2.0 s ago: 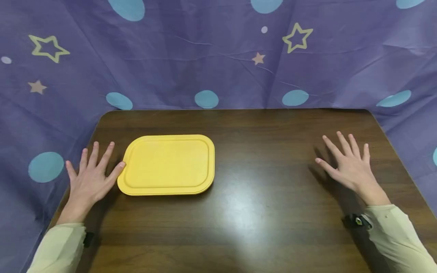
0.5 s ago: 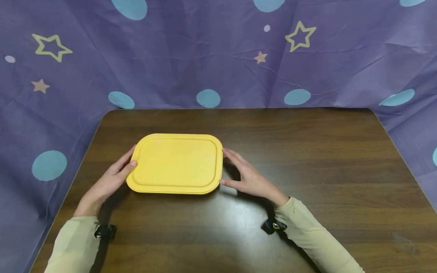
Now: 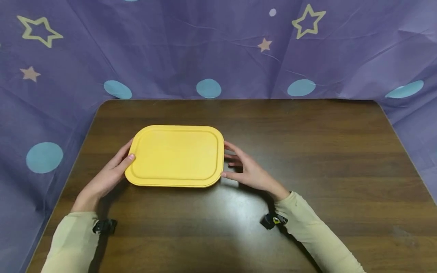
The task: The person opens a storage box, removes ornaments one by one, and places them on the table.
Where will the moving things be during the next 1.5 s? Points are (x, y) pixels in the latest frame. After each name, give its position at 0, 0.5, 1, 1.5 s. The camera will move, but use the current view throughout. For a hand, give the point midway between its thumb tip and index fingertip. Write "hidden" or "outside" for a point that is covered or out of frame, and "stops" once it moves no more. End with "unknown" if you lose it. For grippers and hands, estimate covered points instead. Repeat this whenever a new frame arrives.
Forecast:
yellow box lid: (175, 155) (176, 157) (177, 147) (182, 114)
left hand: (131, 148) (127, 149) (122, 143) (131, 110)
right hand: (217, 158) (219, 160) (222, 150) (226, 120)

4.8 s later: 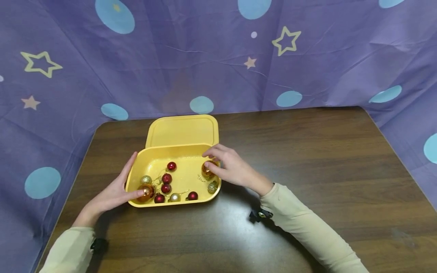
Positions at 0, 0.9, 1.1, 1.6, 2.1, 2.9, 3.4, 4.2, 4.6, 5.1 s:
large amber ball ornament: (209, 170) (209, 170) (209, 170) (204, 178) (200, 186) (188, 179) (203, 163) (232, 148) (228, 149) (223, 149)
right hand: (199, 161) (185, 170) (181, 169) (184, 168) (179, 181) (176, 181) (192, 163) (223, 144) (224, 148) (219, 147)

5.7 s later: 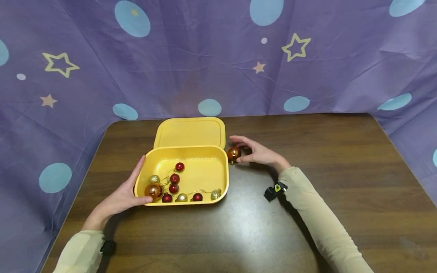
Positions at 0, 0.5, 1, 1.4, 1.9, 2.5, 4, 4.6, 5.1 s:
small red ball ornament: (197, 198) (197, 198) (197, 198) (197, 198) (197, 198) (197, 197) (204, 174) (216, 164) (233, 156)
right hand: (229, 149) (234, 141) (224, 148) (209, 167) (193, 188) (192, 196) (198, 171) (211, 162) (226, 155)

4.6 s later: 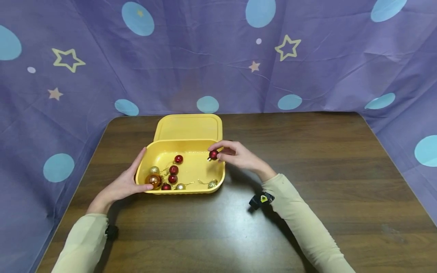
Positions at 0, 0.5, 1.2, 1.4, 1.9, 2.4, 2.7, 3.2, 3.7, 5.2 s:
small red ball ornament: (214, 155) (229, 148) (242, 148) stops
right hand: (209, 154) (223, 147) (237, 148) (237, 150) (237, 148) (237, 149) (238, 148) (236, 150) (221, 159) (175, 187)

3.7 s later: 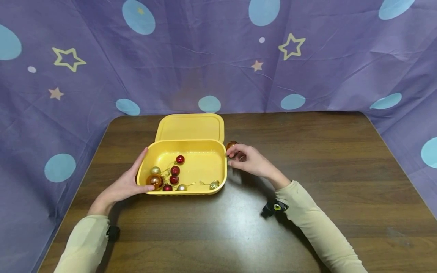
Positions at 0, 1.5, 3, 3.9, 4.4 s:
small gold ball ornament: (182, 188) (182, 187) (179, 173) (201, 156) (223, 144)
right hand: (223, 160) (176, 188) (174, 173) (196, 154) (216, 146)

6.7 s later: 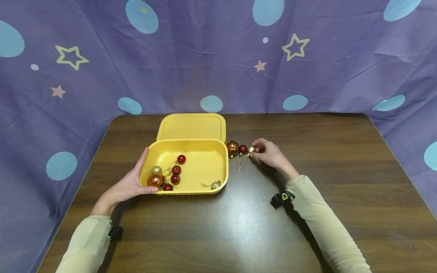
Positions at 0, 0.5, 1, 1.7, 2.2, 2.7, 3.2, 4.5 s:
right hand: (247, 151) (250, 150) (242, 148) (222, 159) (204, 166) (185, 177) (171, 181) (168, 180)

